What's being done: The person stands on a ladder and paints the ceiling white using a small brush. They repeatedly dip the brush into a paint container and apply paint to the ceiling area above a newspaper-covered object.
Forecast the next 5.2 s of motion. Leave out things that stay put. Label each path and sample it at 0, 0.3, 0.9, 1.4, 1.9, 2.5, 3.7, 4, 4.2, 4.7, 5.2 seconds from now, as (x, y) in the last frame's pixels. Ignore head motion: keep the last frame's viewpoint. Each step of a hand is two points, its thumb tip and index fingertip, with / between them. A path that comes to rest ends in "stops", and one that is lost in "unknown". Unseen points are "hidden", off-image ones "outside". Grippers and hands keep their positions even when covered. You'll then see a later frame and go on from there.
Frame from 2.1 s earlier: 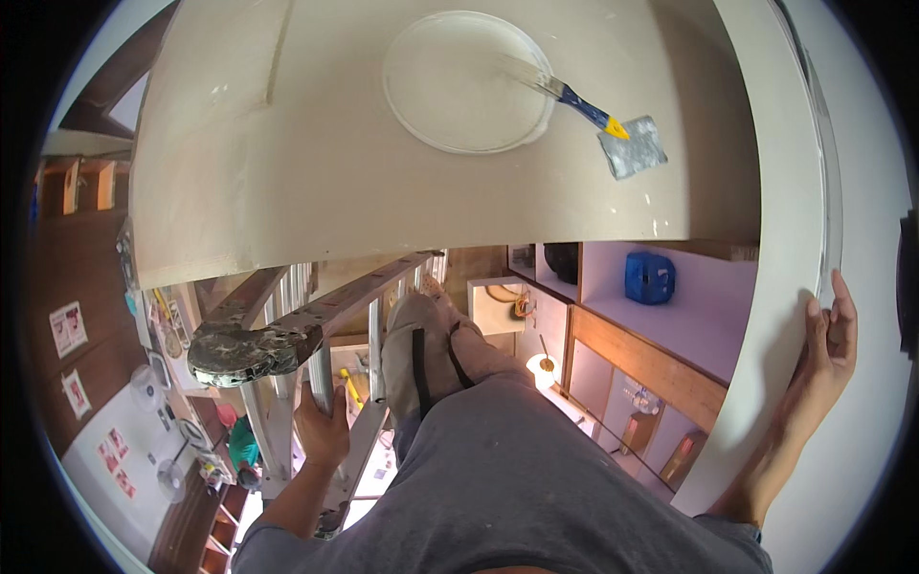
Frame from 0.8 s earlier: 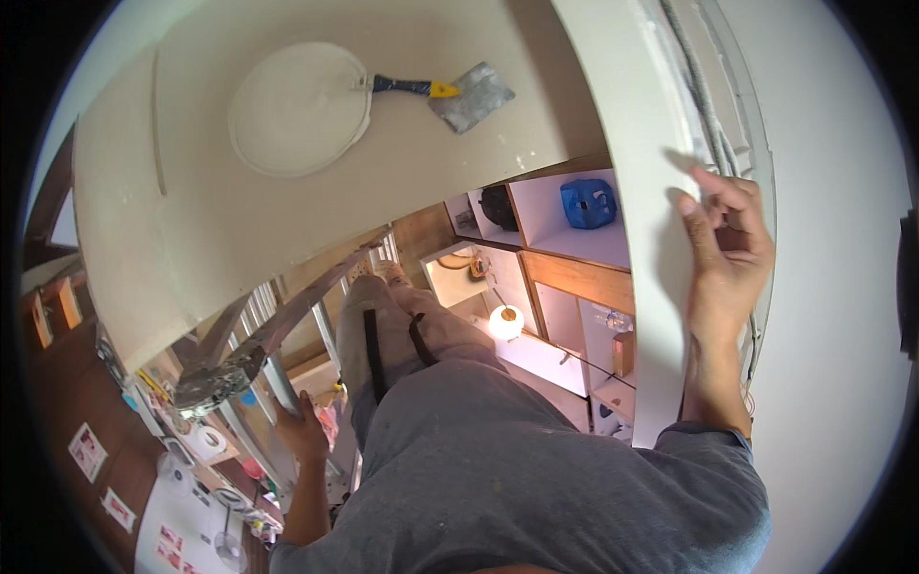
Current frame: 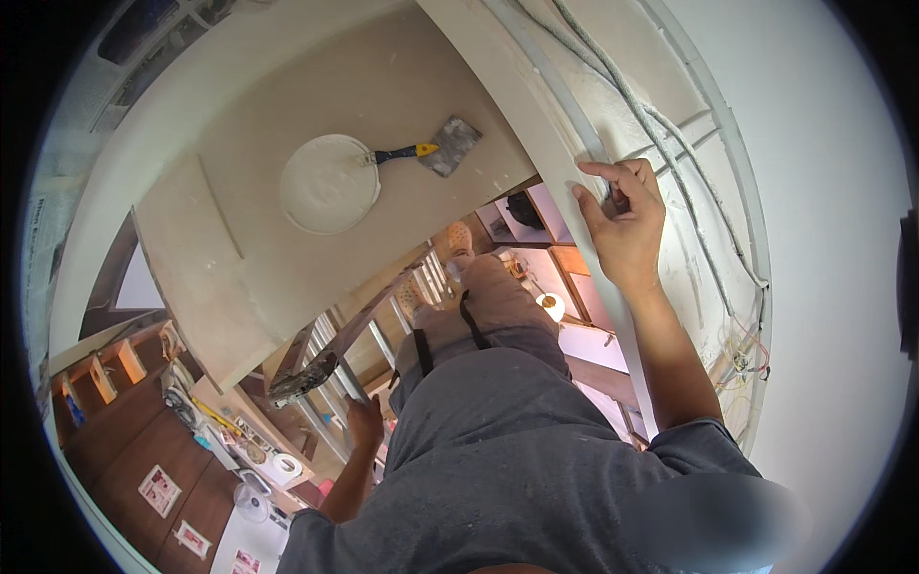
left hand: (374, 394)/(351, 394) (383, 338)/(372, 327) (555, 41)/(551, 40) (553, 45)/(550, 49) (548, 52)/(546, 51) (549, 54)/(546, 52) (549, 55)/(546, 53) (548, 57)/(545, 55) (547, 58)/(543, 57) (548, 45)/(546, 46) (545, 56)/(543, 55)
right hand: (581, 193)/(585, 167) (577, 193)/(583, 167) (607, 186)/(609, 159) unknown

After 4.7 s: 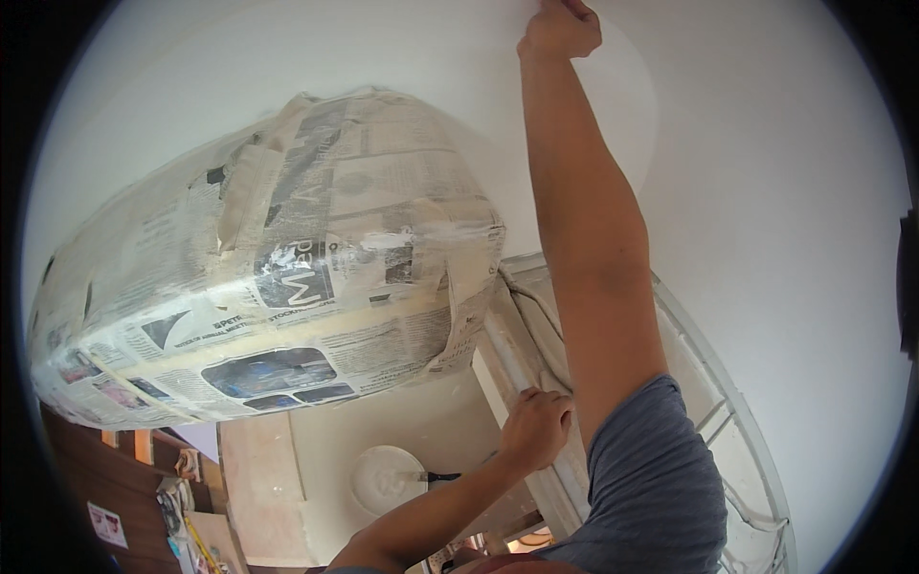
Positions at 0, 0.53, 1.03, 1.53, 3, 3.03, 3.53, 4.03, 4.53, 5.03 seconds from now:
small gray piece of sandpaper: hidden (639, 107) (639, 197) (631, 207) hidden hidden (622, 211) (614, 234) (614, 231) (627, 204)
left hand: (567, 410)/(567, 409) (566, 416)/(565, 414) (561, 421)/(561, 417) (556, 423)/(558, 418) stops
right hand: outside (638, 106)/(645, 114) (642, 193)/(641, 196) (633, 204)/(632, 208) (634, 57)/(641, 69) (631, 55)/(639, 66) (626, 208)/(624, 214) (619, 235)/(614, 237) (619, 230)/(611, 234) (635, 207)/(627, 209)

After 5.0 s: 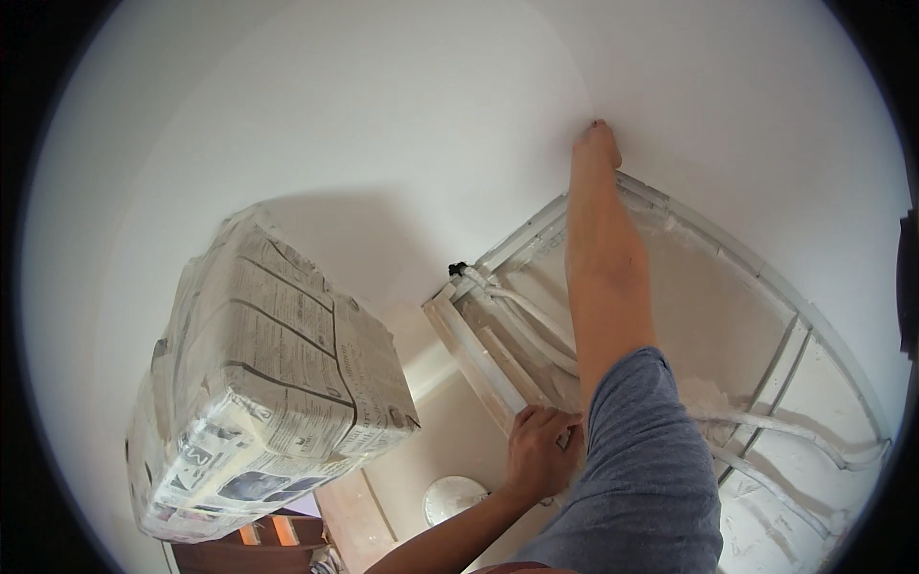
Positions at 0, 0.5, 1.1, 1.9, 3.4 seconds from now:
left hand: (576, 427)/(577, 419) (586, 429)/(581, 410) (593, 402)/(592, 401) (601, 396)/(605, 394) outside
right hand: (603, 122)/(598, 129) (539, 152)/(533, 150) outside (678, 571)/(681, 570) (610, 482)/(608, 451)

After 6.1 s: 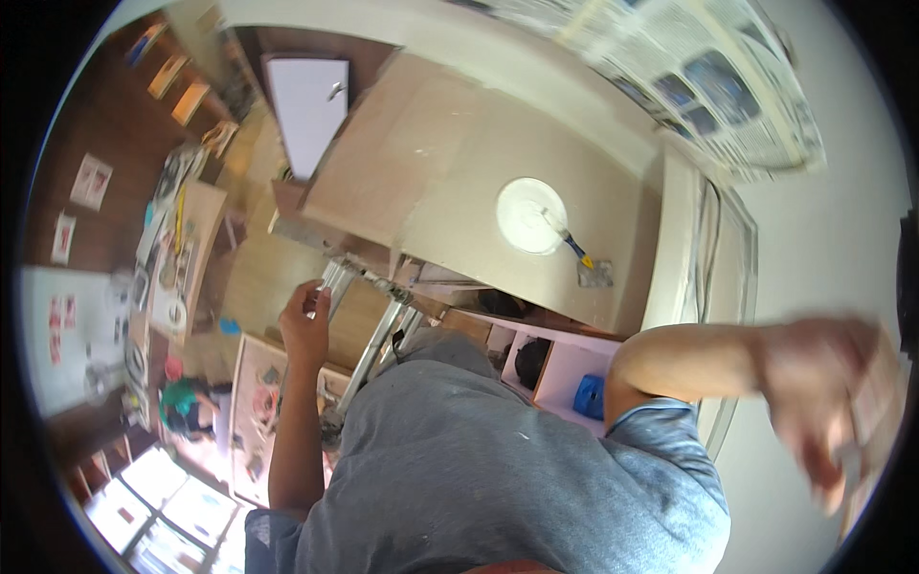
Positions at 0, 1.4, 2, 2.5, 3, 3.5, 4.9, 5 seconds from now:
small paintbrush with blue and yellow handle: (567, 238) (596, 247) (561, 256) (560, 254) (769, 315) (843, 126) (831, 73) (832, 74)
left hand: (331, 294)/(323, 285) (406, 184)/(398, 156) (398, 185)/(391, 158) stops
right hand: (816, 443)/(866, 393) (588, 257)/(596, 254) (557, 264)/(560, 257) (552, 266)/(553, 258) (766, 344)/(756, 318) (841, 125)/(841, 116) (826, 66)/(830, 64) (828, 67)/(831, 64)

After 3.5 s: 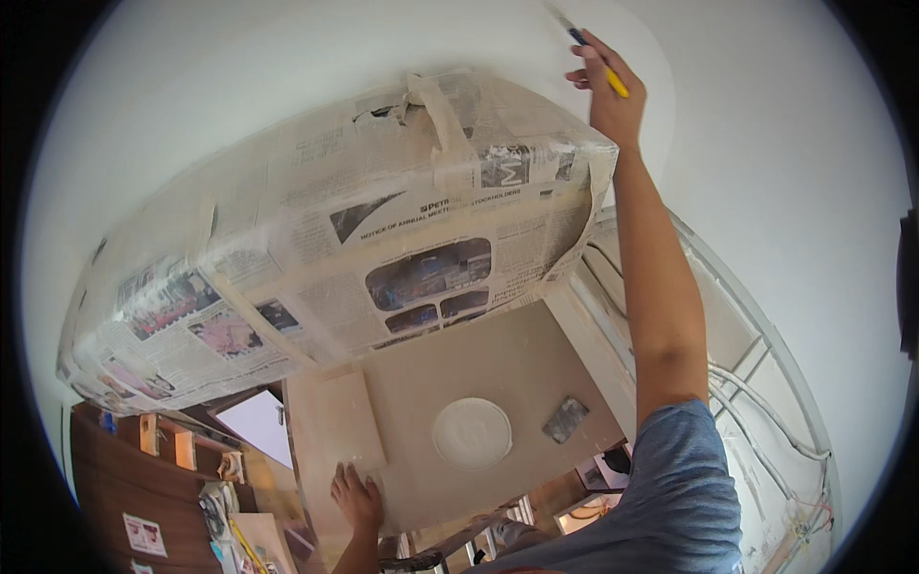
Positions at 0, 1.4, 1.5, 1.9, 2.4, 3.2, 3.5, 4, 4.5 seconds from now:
small paintbrush with blue and yellow handle: (586, 47) (518, 16) (520, 15) (516, 11) (513, 10) (505, 10) (501, 9) (495, 8) (490, 9)
right hand: (586, 47)/(579, 36) (512, 17)/(515, 5) (514, 15)/(516, 3) (512, 10)/outside (508, 10)/outside (499, 10)/outside (498, 11)/outside (493, 10)/outside (488, 12)/outside

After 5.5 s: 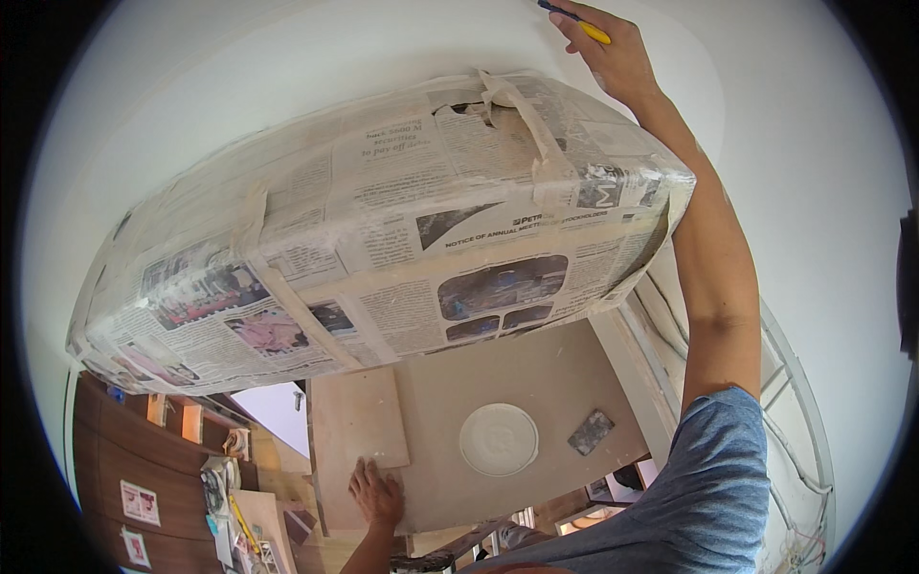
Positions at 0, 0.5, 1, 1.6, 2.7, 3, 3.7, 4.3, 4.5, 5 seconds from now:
small paintbrush with blue and yellow handle: (567, 14) (614, 31) (559, 28) (533, 27) (532, 27) (531, 26) (553, 15) stops
right hand: (557, 17)/(555, 4) (607, 36)/(602, 20) (550, 41)/(546, 23) (524, 34)/outside (521, 34)/outside (517, 29)/outside (523, 1)/outside (525, 10)/outside stops

